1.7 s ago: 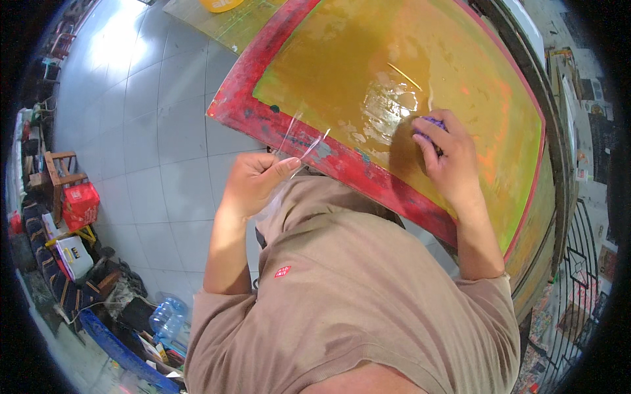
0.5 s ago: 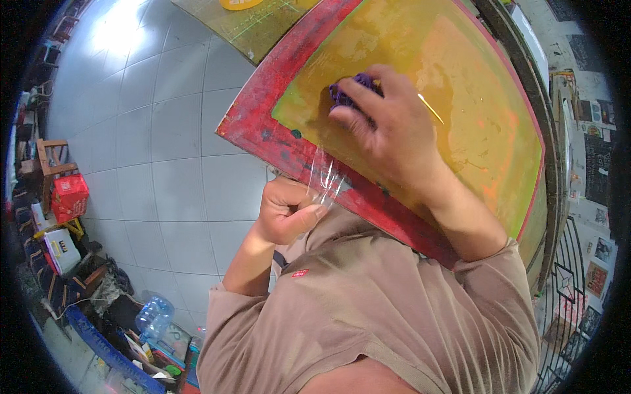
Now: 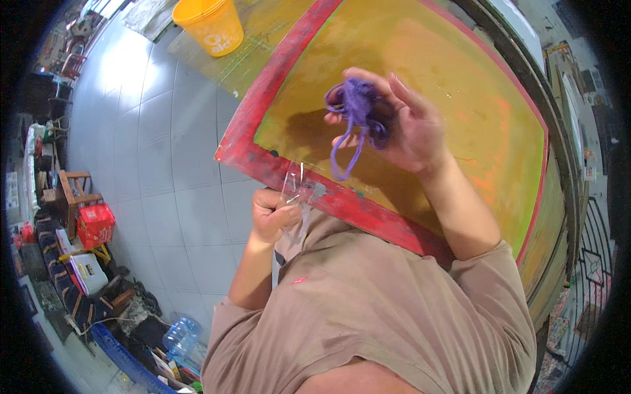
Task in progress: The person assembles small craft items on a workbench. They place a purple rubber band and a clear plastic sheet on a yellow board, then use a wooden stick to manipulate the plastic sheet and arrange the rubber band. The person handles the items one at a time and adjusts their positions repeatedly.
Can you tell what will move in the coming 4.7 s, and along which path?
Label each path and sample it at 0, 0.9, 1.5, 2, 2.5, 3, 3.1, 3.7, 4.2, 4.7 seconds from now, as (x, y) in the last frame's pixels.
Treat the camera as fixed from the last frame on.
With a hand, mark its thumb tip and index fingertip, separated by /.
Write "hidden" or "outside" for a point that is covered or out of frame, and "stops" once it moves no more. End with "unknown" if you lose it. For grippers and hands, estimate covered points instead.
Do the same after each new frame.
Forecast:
purple stringy cloth bundle: (359, 108) (303, 128) (327, 131) (363, 83) (345, 106) (343, 108) (343, 109) (341, 111) (402, 129) (440, 143)
clear plastic tape strip: (299, 189) (302, 185) (301, 183) (302, 181) (304, 180) (302, 177) (304, 178) (304, 177) (295, 178) (298, 178)
thin wooden stick: (396, 109) (396, 109) (396, 109) hidden hidden hidden hidden hidden (396, 103) (334, 130)
left hand: (294, 208)/(276, 223) (295, 204)/(289, 218) (296, 203)/(285, 219) (296, 202)/(289, 218) (295, 201)/(288, 216) (295, 198)/(284, 214) (296, 197)/(285, 214) (300, 192)/(303, 209) (288, 192)/(297, 199) (292, 187)/(296, 207)
right hand: (387, 76)/(343, 74) (330, 140)/(307, 128) (349, 156)/(325, 145) (381, 64)/(347, 64) (343, 102)/(330, 97) (289, 71)/(338, 123) (284, 78)/(335, 128) (333, 101)/(338, 117) (407, 110)/(409, 108) (356, 135)/(350, 130)

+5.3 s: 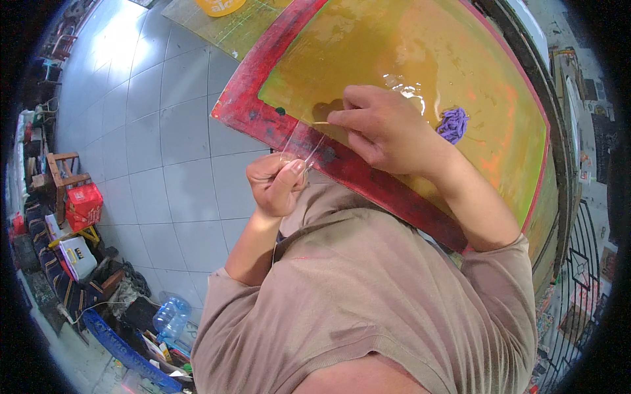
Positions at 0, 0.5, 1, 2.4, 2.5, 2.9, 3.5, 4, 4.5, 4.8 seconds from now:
purple stringy cloth bundle: (453, 125) (453, 125) (453, 125) (303, 81) (363, 41) (367, 135) (454, 106) (454, 106) (450, 109) (456, 96)
clear plastic tape strip: (303, 148) (307, 148) (305, 144) (175, 121) (169, 120) (180, 122) (172, 111) (165, 131) (157, 149) (165, 136)
thin wooden stick: (322, 123) (307, 120) (295, 121) (480, 47) (480, 47) (480, 47) (460, 79) (300, 17) (282, 35) (282, 35)
left hand: (294, 162)/(291, 185) (295, 169)/(290, 183) (288, 173)/(277, 183) (160, 139)/(172, 139) (157, 138)/(168, 138) (163, 118)/(173, 112) (170, 114)/(178, 107) (166, 134)/(171, 127) (161, 151)/(166, 145) (163, 136)/(168, 129)
right hand: (349, 133)/(338, 126) (346, 121)/(328, 112) (345, 112)/(326, 107) (326, 93)/(307, 74) (375, 53)/(362, 38) (386, 155)/(375, 142) (467, 85)/(470, 83) (316, 14)/(309, 10) (448, 114)/(459, 90) (452, 107)/(462, 90)

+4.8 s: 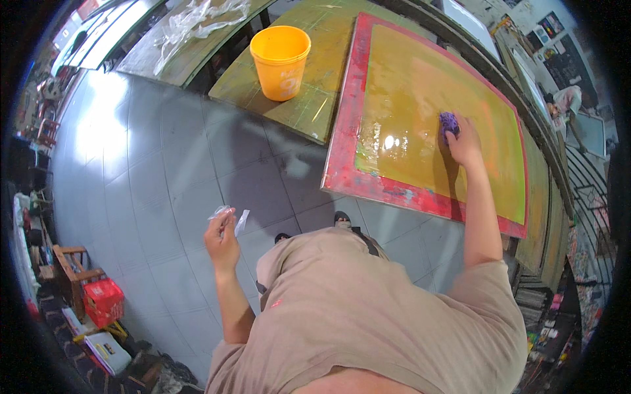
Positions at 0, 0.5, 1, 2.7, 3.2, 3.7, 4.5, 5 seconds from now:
purple stringy cloth bundle: (449, 124) (349, 48) (334, 69) stops
clear plastic tape strip: (227, 217) (229, 209) (168, 227) (171, 45) (176, 33) hidden hidden hidden
crumpled clear plastic bunch: (192, 22) (192, 22) (192, 22) outside (218, 15) (167, 29) (173, 36) (170, 24)
left hand: (229, 216)/(231, 209) (237, 214)/(239, 207) (165, 235)/(157, 236) (154, 69)/(156, 59) (167, 46)/(177, 44) (164, 35)/(173, 30) (156, 20)/(183, 23) (164, 14)/(169, 15)
right hand: (450, 133)/(451, 118) (363, 52)/(363, 33) (174, 180)/(182, 167) outside (205, 33)/(200, 22) (156, 41)/(166, 19) (177, 27)/(175, 19) (185, 9)/(200, 6)

